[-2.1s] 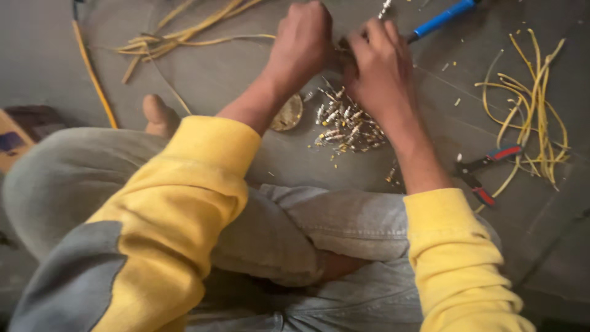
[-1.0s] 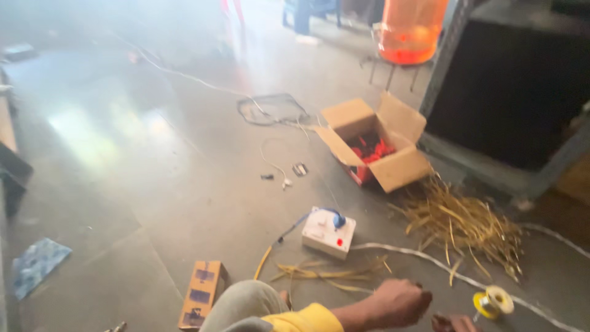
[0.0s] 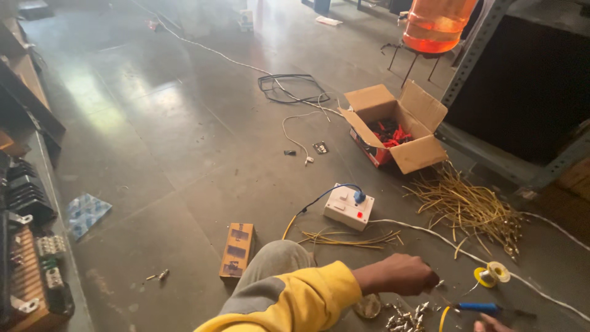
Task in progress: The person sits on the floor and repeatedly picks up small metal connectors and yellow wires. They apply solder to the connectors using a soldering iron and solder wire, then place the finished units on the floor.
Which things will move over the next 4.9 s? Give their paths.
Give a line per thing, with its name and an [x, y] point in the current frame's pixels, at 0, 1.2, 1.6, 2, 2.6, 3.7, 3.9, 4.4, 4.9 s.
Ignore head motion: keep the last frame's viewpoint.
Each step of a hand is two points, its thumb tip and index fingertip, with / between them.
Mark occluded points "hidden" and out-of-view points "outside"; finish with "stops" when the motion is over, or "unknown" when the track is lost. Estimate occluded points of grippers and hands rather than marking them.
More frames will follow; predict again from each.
round flux tin: [368, 306] [368, 306] [368, 306] [368, 306] [368, 306] [455, 271] [454, 272] [459, 270] [465, 275]
short yellow wire: hidden hidden hidden [392, 251] [412, 252] [418, 277] [419, 275] [417, 276] [419, 283]
left hand: [432, 287]/[433, 286] [389, 216]/[385, 214] [387, 227]/[389, 226] [419, 236]/[419, 233] [438, 229]/[436, 238] [442, 252]/[437, 250] [439, 253]/[435, 250] [435, 261]/[432, 256] [435, 268]/[435, 268]
right hand: [516, 312]/[516, 307] [464, 302]/[463, 300] [448, 296]/[450, 293] [449, 293]/[450, 291] [421, 294]/[430, 286] [434, 281]/[479, 266] [435, 280]/[479, 266] [438, 280]/[482, 270] [441, 277]/[484, 280]

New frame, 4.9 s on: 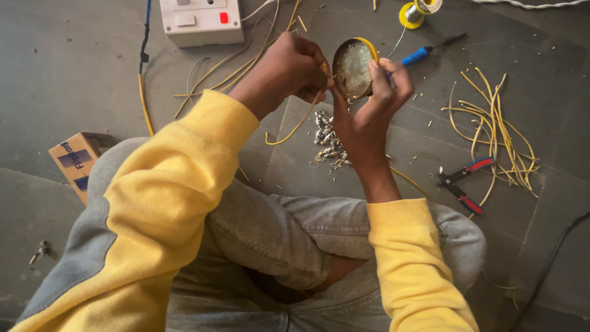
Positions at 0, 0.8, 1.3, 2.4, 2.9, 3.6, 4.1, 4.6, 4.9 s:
round flux tin: [355, 67] [348, 70] [347, 70] [346, 71] [381, 63] [377, 64] [368, 64] [354, 69] [352, 69]
short yellow wire: [312, 106] [318, 116] [326, 117] [328, 106] [325, 98] [352, 63] [347, 78] hidden hidden
left hand: [322, 78]/[323, 77] [325, 78]/[327, 84] [324, 72]/[329, 83] [324, 65]/[326, 71] [341, 67]/[328, 65] [353, 71]/[334, 62] [347, 80]/[330, 77] [337, 80]/[324, 78] [336, 78]/[321, 77]
right hand: [333, 84]/[374, 64] [335, 89]/[360, 74] [332, 90]/[360, 74] [332, 92]/[356, 78] [352, 80]/[403, 63] [351, 78]/[400, 63] [345, 81]/[387, 64] [345, 86]/[367, 72] [342, 87]/[364, 74]

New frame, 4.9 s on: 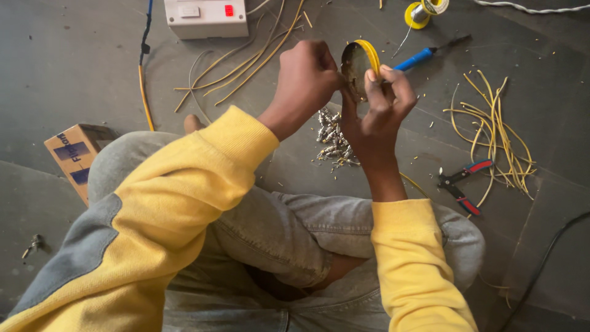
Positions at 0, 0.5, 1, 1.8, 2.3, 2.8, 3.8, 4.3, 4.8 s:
round flux tin: [360, 69] [362, 68] [354, 72] [371, 69] [372, 66] [359, 71] [355, 71] [358, 70] [353, 76]
short yellow wire: hidden hidden hidden [343, 71] [342, 67] [341, 68] [340, 71] [284, 149] [286, 134]
left hand: [341, 77]/[326, 75] [335, 69]/[325, 66] [333, 69]/[324, 70] [342, 74]/[325, 72] [343, 72]/[339, 61] [340, 73]/[334, 68] [335, 71]/[322, 71] [331, 64]/[318, 63] [301, 33]/[299, 39]
right hand: [347, 86]/[372, 75] [347, 86]/[374, 73] [341, 88]/[362, 80] [344, 84]/[391, 65] [346, 82]/[392, 63] [343, 87]/[374, 72] [344, 89]/[368, 74] [345, 86]/[372, 72] [331, 98]/[370, 62]

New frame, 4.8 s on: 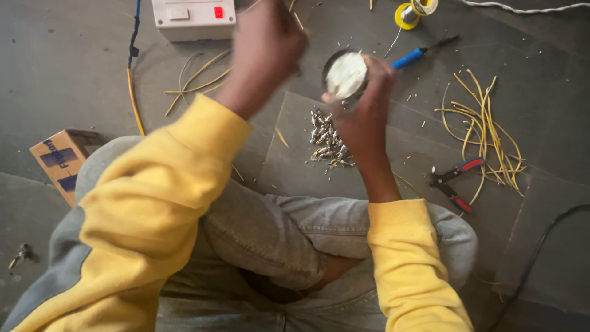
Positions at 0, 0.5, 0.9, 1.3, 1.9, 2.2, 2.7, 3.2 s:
round flux tin: [346, 76] [286, 130] stops
small metal connector: hidden [293, 66] [297, 70] [323, 57] [308, 70] [322, 70] [327, 70] [328, 73]
right hand: [325, 98]/[363, 61] [298, 111]/[304, 89] [292, 70]/[297, 59] [329, 57]/[329, 53] [312, 77]/[309, 67] [317, 80]/[321, 71] [335, 77]/[335, 68] [339, 76]/[334, 66]

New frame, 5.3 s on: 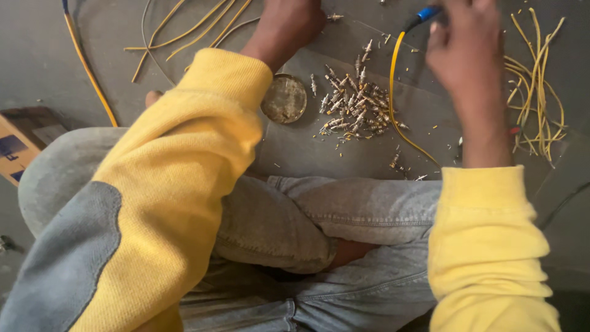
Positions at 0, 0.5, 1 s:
right hand: [437, 30]/[444, 7] [449, 29]/[451, 4] outside

